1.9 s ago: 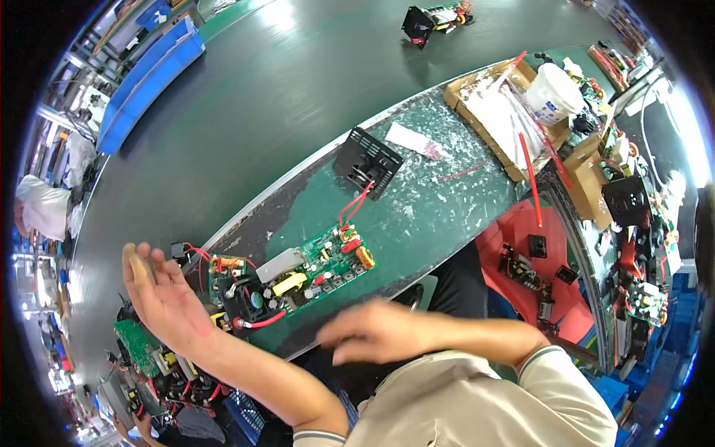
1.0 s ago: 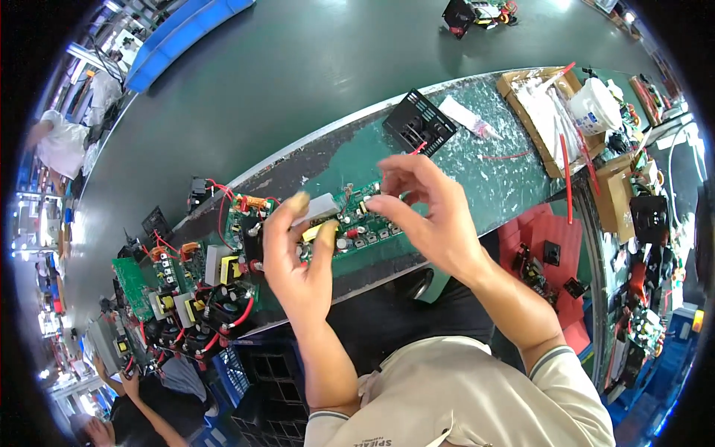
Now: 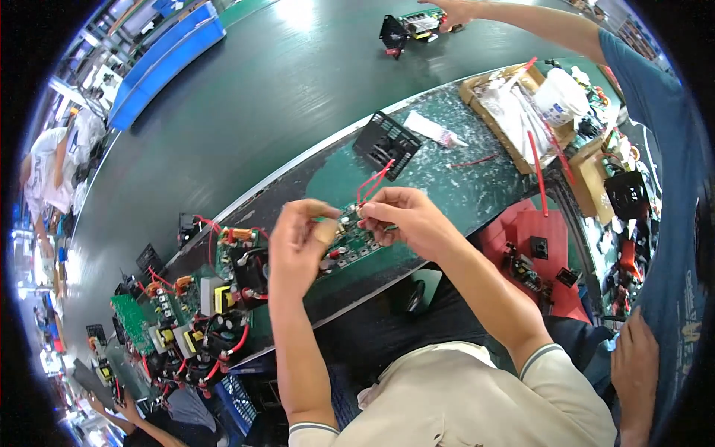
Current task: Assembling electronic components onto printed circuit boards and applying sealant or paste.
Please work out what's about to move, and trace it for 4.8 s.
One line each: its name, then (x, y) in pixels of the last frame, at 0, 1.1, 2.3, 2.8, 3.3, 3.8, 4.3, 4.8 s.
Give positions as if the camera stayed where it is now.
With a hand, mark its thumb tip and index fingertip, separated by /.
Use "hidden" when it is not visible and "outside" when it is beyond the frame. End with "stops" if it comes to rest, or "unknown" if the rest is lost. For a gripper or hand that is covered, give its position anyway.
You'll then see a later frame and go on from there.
black vented socket panel: (387, 145) (396, 159) (383, 191) (387, 185) (383, 187) (384, 189) (383, 177) (406, 202)
left hand: (331, 225)/(324, 206) (309, 220)/(306, 207) (360, 228)/(367, 212) (356, 231)/(365, 213) (358, 230)/(365, 212) (357, 230)/(364, 214) (358, 232)/(356, 222) (366, 243)/(376, 226)
right hand: (364, 206)/(365, 216) (389, 142)/(397, 138) (385, 219)/(379, 206) (385, 217)/(379, 204) (383, 218)/(376, 206) (386, 220)/(378, 196) (393, 197)/(397, 181) (382, 243)/(380, 241)

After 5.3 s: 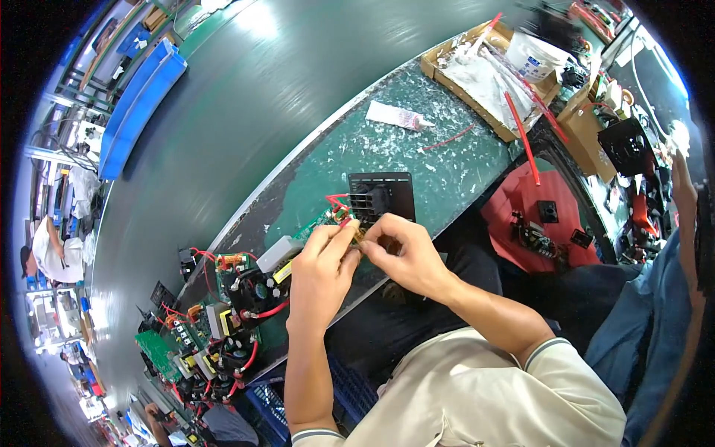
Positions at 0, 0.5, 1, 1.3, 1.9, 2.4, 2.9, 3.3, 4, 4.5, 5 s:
green circuit board with yellow transformer: (287, 266) (287, 266) (287, 266) (287, 266) (287, 266) (287, 266) (291, 275) (316, 272) (324, 263) stops
black vented socket panel: (382, 198) (370, 194) (356, 186) (355, 189) (357, 180) (393, 197) (383, 196) (408, 186) (411, 203) stops
left hand: (354, 250)/(355, 237) (346, 231)/(348, 218) (338, 228)/(336, 217) (342, 227)/(340, 218) (307, 239)/(298, 218) (364, 299)/(325, 266) (262, 308)/(230, 290) (281, 302)/(258, 281) (310, 321)/(292, 306) (350, 287)/(335, 251) (357, 313)/(337, 297)
right hand: (364, 245)/(369, 244) (384, 230)/(383, 212) (361, 222)/(356, 209) (364, 220)/(354, 201) (369, 207)/(372, 191) (407, 261)/(417, 257) (399, 200)/(399, 182) (426, 187)/(419, 182) (434, 101)/(436, 90) (398, 115)/(405, 100) (516, 101)/(521, 94)

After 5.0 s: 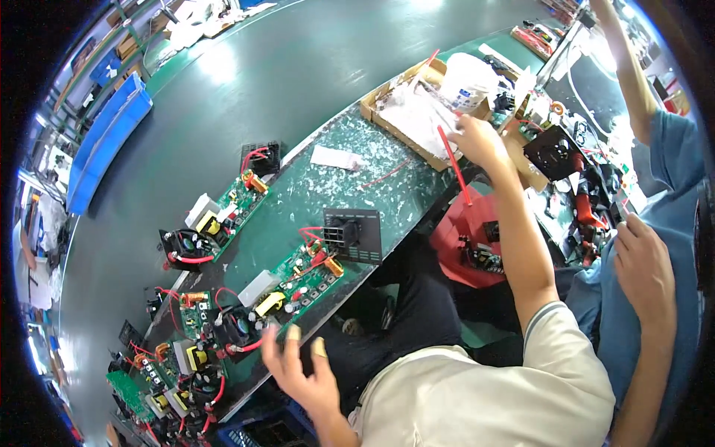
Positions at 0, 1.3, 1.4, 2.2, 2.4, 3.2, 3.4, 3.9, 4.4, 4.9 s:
red-handled brush: (452, 161) (480, 132) (477, 132) (478, 125) (480, 127) (474, 124) (476, 133) (451, 229) (403, 319) (389, 332)
left hand: (317, 338)/(296, 324) (367, 344)/(362, 329) (367, 344)/(362, 329) (367, 343)/(361, 330) (366, 345)/(360, 332) (381, 347)/(375, 335) (382, 347)/(377, 335) (334, 345)/(330, 334) (319, 313)/(292, 285) unknown
right hand: (454, 133)/(460, 125) (455, 131)/(452, 123) (454, 130)/(449, 122) (451, 125)/(454, 121) (454, 126)/(455, 122) (451, 124)/(450, 116) (453, 132)/(449, 125) (462, 208)/(455, 189) (378, 290)/(371, 282) (367, 291)/(360, 286)

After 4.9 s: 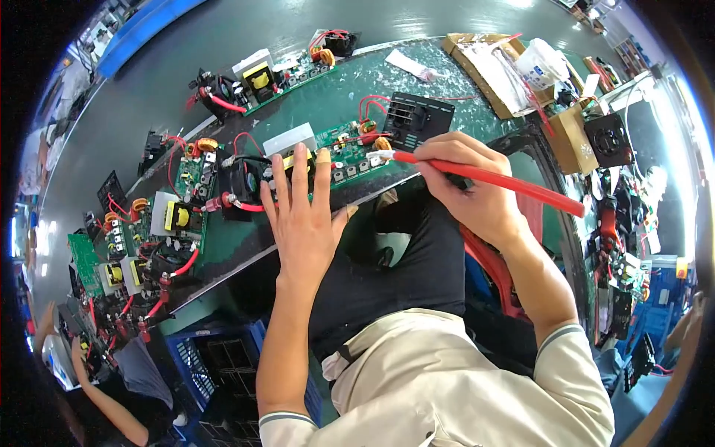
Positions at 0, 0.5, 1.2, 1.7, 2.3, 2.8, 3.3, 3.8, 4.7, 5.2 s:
red-handled brush: (478, 175) (445, 181) (466, 179) (445, 168) (458, 184) (494, 173) (504, 137) (496, 122) (544, 112) (531, 108)
right hand: (421, 170)/(419, 158) (393, 179)/(387, 169) (407, 175)/(400, 165) (389, 171)/(385, 161) (409, 187)/(400, 178) (431, 181)/(420, 163) (500, 122)/(500, 107) (495, 114)/(496, 96) (529, 145)/(538, 120) (538, 218)/(537, 209)

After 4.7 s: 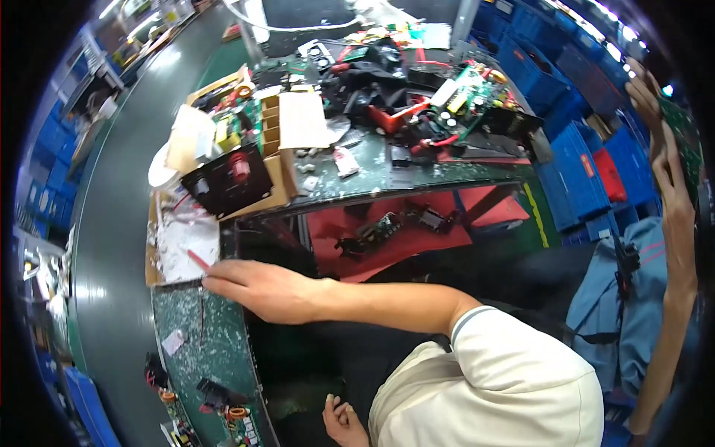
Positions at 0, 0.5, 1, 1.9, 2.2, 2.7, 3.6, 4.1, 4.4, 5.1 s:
green circuit board with yellow transformer: (241, 436) (241, 436) (241, 436) outside outside (140, 438) outside stops
black vented socket panel: (221, 394) (221, 394) (221, 394) (217, 404) (131, 409) outside stops
green circuit board with yellow transformer: (175, 425) (175, 425) (175, 425) (175, 425) (175, 425) (175, 425) outside outside outside outside
red-handled brush: (203, 266) (218, 274) stops
left hand: (348, 410)/(328, 398) (317, 423)/(300, 413) outside outside outside outside outside unknown
right hand: (237, 300)/(211, 281) (328, 278)/(319, 271) (276, 317)/(270, 315) (235, 375)/(226, 365) (146, 372)/(136, 348) (251, 406)/(231, 406) (272, 432)/(261, 423) (301, 432)/(288, 422) (278, 372)/(270, 370) (273, 392)/(263, 386)

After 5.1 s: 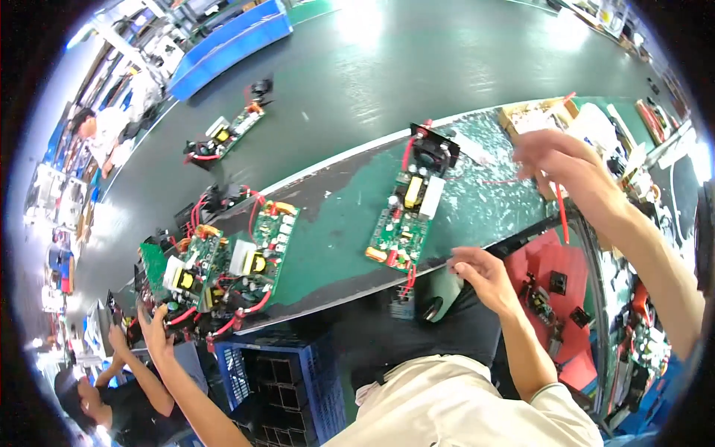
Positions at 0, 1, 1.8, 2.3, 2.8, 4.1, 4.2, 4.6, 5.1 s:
green circuit board with yellow transformer: (192, 274) (209, 247) stops
green circuit board with yellow transformer: (411, 207) (415, 206) (382, 230) (415, 230) (415, 230) (403, 231) stops
white sealant tube: (471, 149) (471, 149) (452, 137) (480, 162) (479, 193) (443, 221) stops
left hand: (162, 306)/(145, 298) (432, 162)/(445, 123) (369, 175)/(372, 143) (416, 189)/(408, 160) (451, 224)/(445, 169) (393, 173)/(388, 141) (393, 174)/(387, 141) (391, 173)/(386, 141) (387, 175)/(383, 136)
right hand: (459, 267)/(455, 252) (363, 310)/(309, 329) (458, 141)/(460, 141) (472, 169)/(471, 174) (472, 196)/(461, 197) (432, 211)/(435, 193) stops

